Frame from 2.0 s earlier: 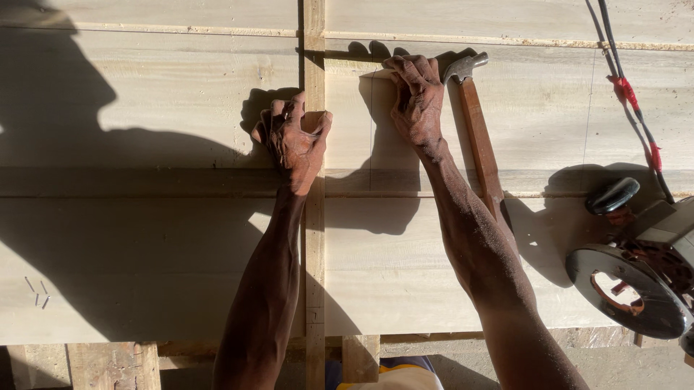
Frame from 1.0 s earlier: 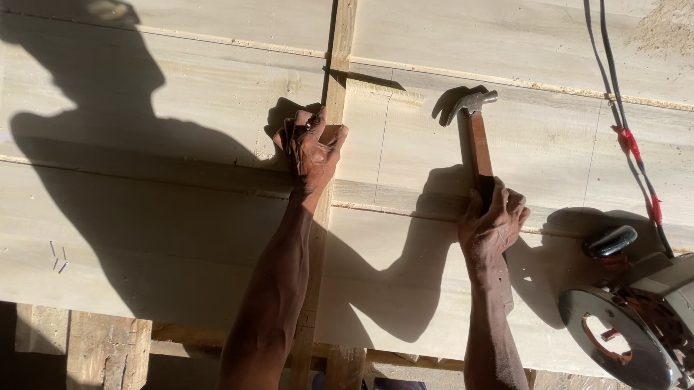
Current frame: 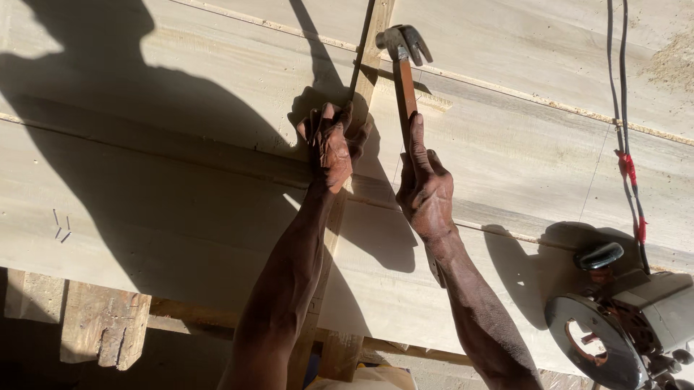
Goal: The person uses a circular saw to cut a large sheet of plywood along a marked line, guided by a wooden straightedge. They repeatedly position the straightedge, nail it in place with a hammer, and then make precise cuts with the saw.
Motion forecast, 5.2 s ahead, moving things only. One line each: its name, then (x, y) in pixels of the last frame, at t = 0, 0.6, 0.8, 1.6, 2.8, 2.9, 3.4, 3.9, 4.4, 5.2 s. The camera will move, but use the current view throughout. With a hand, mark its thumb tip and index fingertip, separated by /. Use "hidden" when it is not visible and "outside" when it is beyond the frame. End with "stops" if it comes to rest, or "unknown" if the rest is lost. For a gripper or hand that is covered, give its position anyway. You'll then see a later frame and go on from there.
claw hammer with wooden handle: (410, 119) (504, 168) (504, 168) (504, 168) (399, 289) (393, 285) (364, 269) (420, 243) (588, 156) (588, 156)
long wooden straightedge strip: (338, 206) (333, 200) (330, 196) (337, 165) (340, 167) (342, 163) (341, 162) (336, 148) (332, 200) (332, 200)
small wooden spacer block: (423, 97) (423, 97) (408, 122) (390, 191) (408, 151) (408, 151) (408, 151) (408, 151) (406, 138) (327, 124)
gray corded router with black handles: (634, 316) (634, 316) (634, 316) (634, 316) (634, 316) (634, 316) (634, 316) (634, 316) (634, 316) (628, 339)
left hand: (366, 140)/(348, 118) (368, 128)/(349, 107) (363, 123)/(345, 99) (350, 192)/(331, 168) (351, 190)/(335, 168) (353, 190)/(334, 168) (348, 192)/(334, 169) (348, 191)/(332, 167) (377, 153)/(393, 127) (598, 255)/(566, 256)
right hand: (404, 168)/(410, 122) (449, 112)/(474, 79) (427, 135)/(430, 127) (403, 194)/(409, 186) (399, 308)/(372, 291) (400, 303)/(368, 294) (367, 282)/(347, 291) (424, 259)/(399, 263) outside (576, 358)/(557, 352)

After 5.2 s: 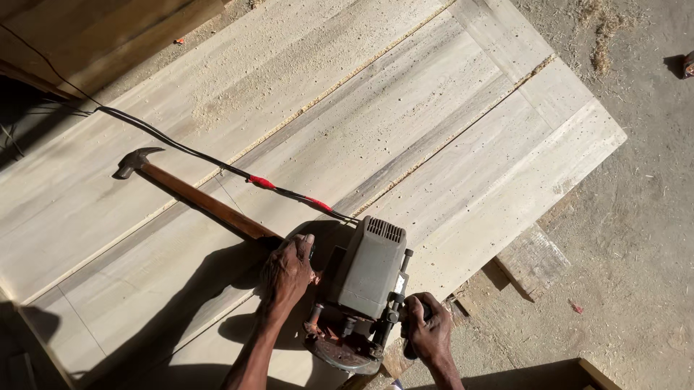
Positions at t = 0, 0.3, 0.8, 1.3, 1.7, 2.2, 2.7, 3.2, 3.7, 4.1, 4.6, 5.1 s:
gray corded router with black handles: (363, 287) (366, 282) (358, 326) (118, 387) outside outside outside outside outside outside (95, 389) (82, 389)
left hand: (310, 240)/(307, 255) (323, 252)/(307, 261) (321, 330)/(289, 307) outside outside outside outside/(46, 387) outside/(61, 379) (51, 389)/(62, 380) outside/(61, 389) (51, 389)/(50, 381) (39, 386)/(44, 377)
right hand: (411, 299)/(407, 303) (419, 292)/(411, 295) (401, 316)/(388, 310) (205, 330)/(207, 324) (119, 343)/(128, 334) (105, 344)/(129, 332) (104, 345)/(131, 340) (114, 332)/(136, 331) (142, 315)/(140, 316) (148, 319)/(136, 316) (146, 319)/(156, 326) (133, 318)/(144, 323)

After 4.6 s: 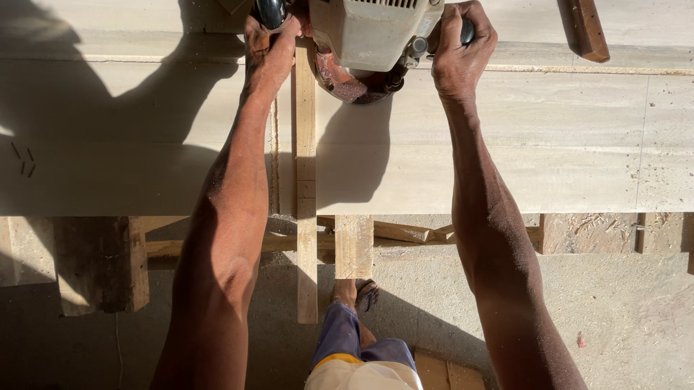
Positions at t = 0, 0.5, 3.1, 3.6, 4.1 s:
gray corded router with black handles: (371, 35) (367, 22) outside outside outside
left hand: (300, 13)/(287, 12) outside outside outside outside
right hand: (454, 8)/(443, 27) outside/(439, 13) outside outside outside

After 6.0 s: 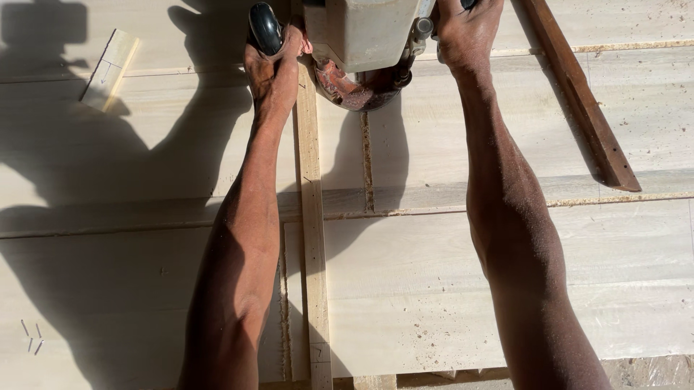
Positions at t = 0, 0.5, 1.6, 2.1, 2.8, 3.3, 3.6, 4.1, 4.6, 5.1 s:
long wooden straightedge strip: (310, 175) (310, 175) (310, 175) (310, 175) (310, 175) (310, 175) (310, 175) (310, 175) (310, 175) (290, 204)
gray corded router with black handles: (367, 38) (368, 92) (376, 198) (375, 189) (370, 180) (667, 140) outside outside outside outside
left hand: (299, 23)/(300, 32) (304, 65)/(295, 62) (304, 177)/(304, 178) (303, 185)/(300, 191) (295, 180)/(294, 186) (552, 113)/(536, 104) outside outside (439, 242)/(428, 232) (318, 343)/(288, 341)

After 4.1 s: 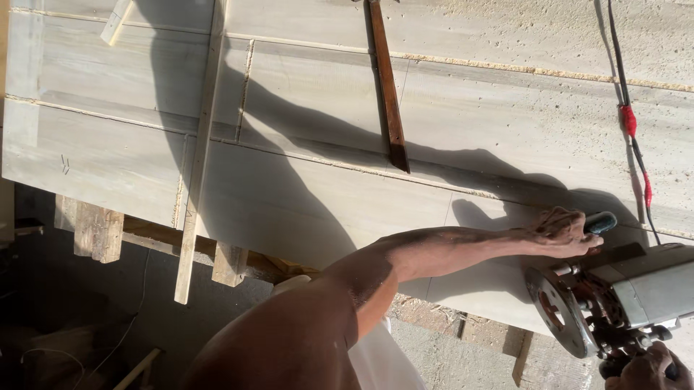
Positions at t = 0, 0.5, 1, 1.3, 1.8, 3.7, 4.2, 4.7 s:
claw hammer with wooden handle: (386, 78) (386, 78) (386, 78) (386, 78) (369, 151) hidden (143, 153) (126, 100)
long wooden straightedge strip: (206, 114) (206, 114) (189, 164) (185, 173) (197, 150) (218, 140) (212, 148) (229, 145)
gray corded router with black handles: (629, 295) (590, 283) stops
left hand: (619, 239)/(588, 236) (285, 178)/(284, 171) (205, 222)/(190, 215) (208, 220)/(200, 213) (224, 222)/(234, 222) (243, 238)/(249, 248) (239, 236)/(243, 246) (252, 230)/(256, 243)
right hand: (658, 343)/(651, 337) (609, 230)/(631, 225) (402, 157)/(403, 156) (377, 138)/(391, 138) (379, 174)/(391, 202) unknown

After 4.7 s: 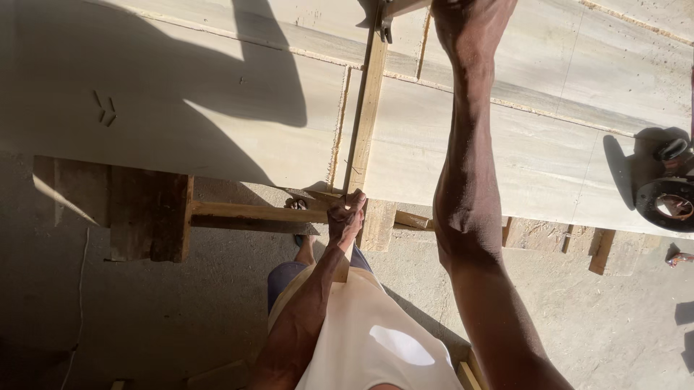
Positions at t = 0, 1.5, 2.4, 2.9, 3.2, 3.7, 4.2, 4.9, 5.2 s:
claw hammer with wooden handle: (410, 5) (588, 234) (596, 204) (591, 195) stops
long wooden straightedge strip: (371, 87) (427, 120) (511, 102) (528, 84) (528, 84) (528, 84) (507, 107) (487, 102) (495, 102)
small wooden spacer block: hidden hidden hidden outside outside (384, 8) (541, 116) (520, 104) (523, 101)
left hand: (362, 190)/(362, 205) (411, 196)/(407, 198) (464, 220)/(442, 194) (306, 5)/outside outside (363, 23)/(373, 5) (503, 127)/(509, 98) (483, 122)/(481, 106) (490, 121)/(489, 106)
right hand: outside (590, 241)/(567, 226) (587, 235)/(567, 218) (567, 230)/(548, 224) (537, 200)/(521, 201) (556, 165)/(560, 158) (557, 130)/(556, 125) (541, 113)/(540, 107) (542, 110)/(542, 104)

